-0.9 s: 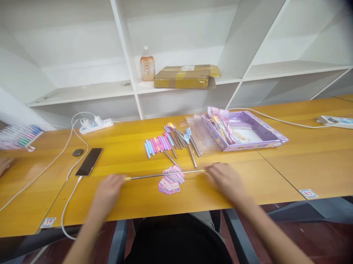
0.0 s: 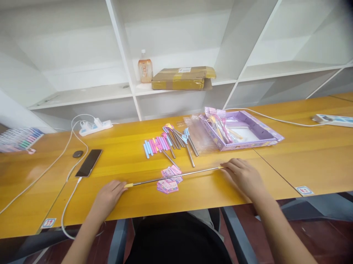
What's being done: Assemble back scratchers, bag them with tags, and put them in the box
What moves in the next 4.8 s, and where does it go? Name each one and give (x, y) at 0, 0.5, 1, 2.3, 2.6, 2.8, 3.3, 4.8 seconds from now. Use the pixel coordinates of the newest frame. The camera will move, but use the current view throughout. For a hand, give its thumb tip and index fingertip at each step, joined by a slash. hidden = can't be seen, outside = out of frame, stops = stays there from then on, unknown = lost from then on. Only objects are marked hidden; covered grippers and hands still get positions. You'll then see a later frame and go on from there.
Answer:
yellow telescopic back scratcher: (175, 177) (169, 179) (165, 158) (157, 147) (159, 149) (160, 150) (161, 151) (167, 158)
clear plastic bag: hidden hidden hidden (203, 134) (187, 121) (145, 132) (133, 157) (139, 151)
left hand: (128, 188)/(129, 184) (157, 184)/(157, 182) (154, 166)/(155, 167) (152, 158)/(151, 152) unknown
right hand: (220, 167)/(219, 167) (182, 175)/(180, 177) (185, 150)/(183, 148) (207, 138)/(206, 140) (194, 135)/(190, 133) (173, 152)/(168, 151) (166, 154)/(164, 154) (167, 159)/(173, 166)

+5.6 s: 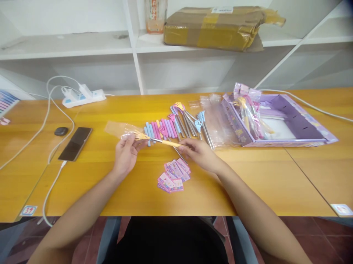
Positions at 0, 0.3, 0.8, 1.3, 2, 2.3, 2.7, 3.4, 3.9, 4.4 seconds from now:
yellow telescopic back scratcher: (157, 141) (153, 143) (146, 144) (139, 144) (140, 136) (147, 140) (155, 138) (153, 149) (143, 173) (157, 186)
clear plastic bag: (128, 133) (135, 138) (117, 137) (133, 139) (138, 135) (144, 137) (153, 136) (152, 146) (146, 174) (159, 187)
left hand: (136, 134)/(137, 137) (146, 141)/(149, 142) (146, 141)/(150, 143) (163, 158)/(166, 160) (156, 151)/(159, 151) (155, 148)/(154, 142) (166, 167)/(166, 150) (154, 149)/(155, 146) (145, 146)/(146, 143) (160, 158)/(162, 149)
right hand: (179, 146)/(180, 152) (175, 151)/(175, 154) (169, 155)/(168, 150) (163, 168)/(169, 159) (167, 167)/(165, 168) (168, 172)/(166, 171) (166, 165)/(166, 164) (164, 170)/(170, 171) (171, 159)/(173, 161) (175, 171)/(178, 163)

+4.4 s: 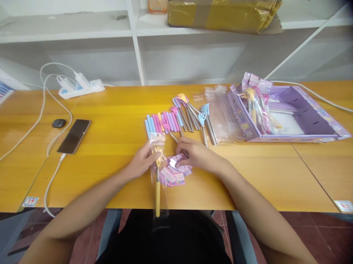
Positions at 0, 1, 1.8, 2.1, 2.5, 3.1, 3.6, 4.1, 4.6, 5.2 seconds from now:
yellow telescopic back scratcher: (158, 180) (158, 198) (160, 200) (160, 200) (161, 199) (162, 204) stops
clear plastic bag: (159, 181) (159, 198) (160, 202) (160, 202) (161, 201) (162, 205) stops
pink paper tag: (176, 161) (173, 153) (176, 148) (178, 147) (180, 144) (174, 150) (169, 152) (169, 155) stops
left hand: (161, 152)/(163, 143) (162, 149)/(168, 147) (169, 158)/(174, 156) (168, 158)/(174, 156) (168, 157)/(175, 154) (169, 159)/(172, 161) (169, 159)/(171, 163) (169, 159)/(169, 164) (169, 159)/(172, 152) (169, 163)/(171, 151)
right hand: (175, 165)/(179, 157) (169, 155)/(169, 153) (174, 148)/(172, 149) (176, 148)/(174, 148) (178, 146)/(175, 145) (174, 152)/(168, 142) (171, 154)/(171, 137) (172, 153)/(168, 140) (175, 147)/(173, 137) (175, 146)/(174, 137)

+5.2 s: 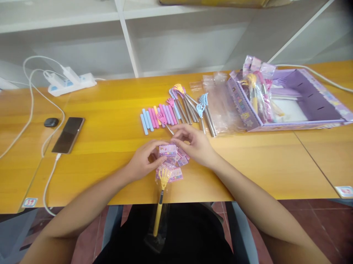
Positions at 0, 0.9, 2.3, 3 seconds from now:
yellow telescopic back scratcher: (161, 200) (164, 202) (170, 157) hidden
clear plastic bag: (161, 201) (164, 203) (167, 155) hidden
pink paper tag: (168, 150) (167, 156) (132, 127) hidden
left hand: (167, 158)/(168, 146) (168, 162)/(168, 136) (144, 133)/(139, 130) (146, 137)/(150, 137)
right hand: (172, 141)/(170, 131) (167, 150)/(164, 141) (168, 165)/(169, 161) unknown

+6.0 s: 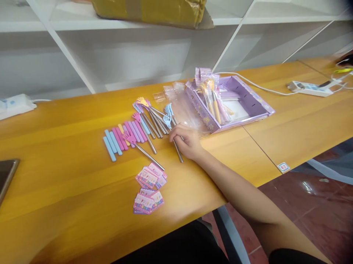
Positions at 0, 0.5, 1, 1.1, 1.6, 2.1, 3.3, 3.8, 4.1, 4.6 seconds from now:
light blue handle grip: (109, 149) (109, 149) (109, 149) (107, 151) (101, 153) (101, 159) hidden hidden hidden hidden
right hand: (176, 135)/(171, 144) (177, 133)/(172, 142) (182, 130)/(179, 134) (182, 130)/(180, 134) (179, 133)/(178, 138) (169, 135)/(168, 134) unknown

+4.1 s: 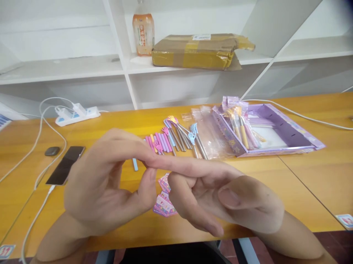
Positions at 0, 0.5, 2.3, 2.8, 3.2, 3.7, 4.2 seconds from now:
left hand: (157, 175)/(163, 155) (158, 169)/(164, 154) (155, 168)/(155, 179) unknown
right hand: (214, 199)/(140, 168) (224, 203)/(145, 166) (193, 227)/(141, 170) unknown

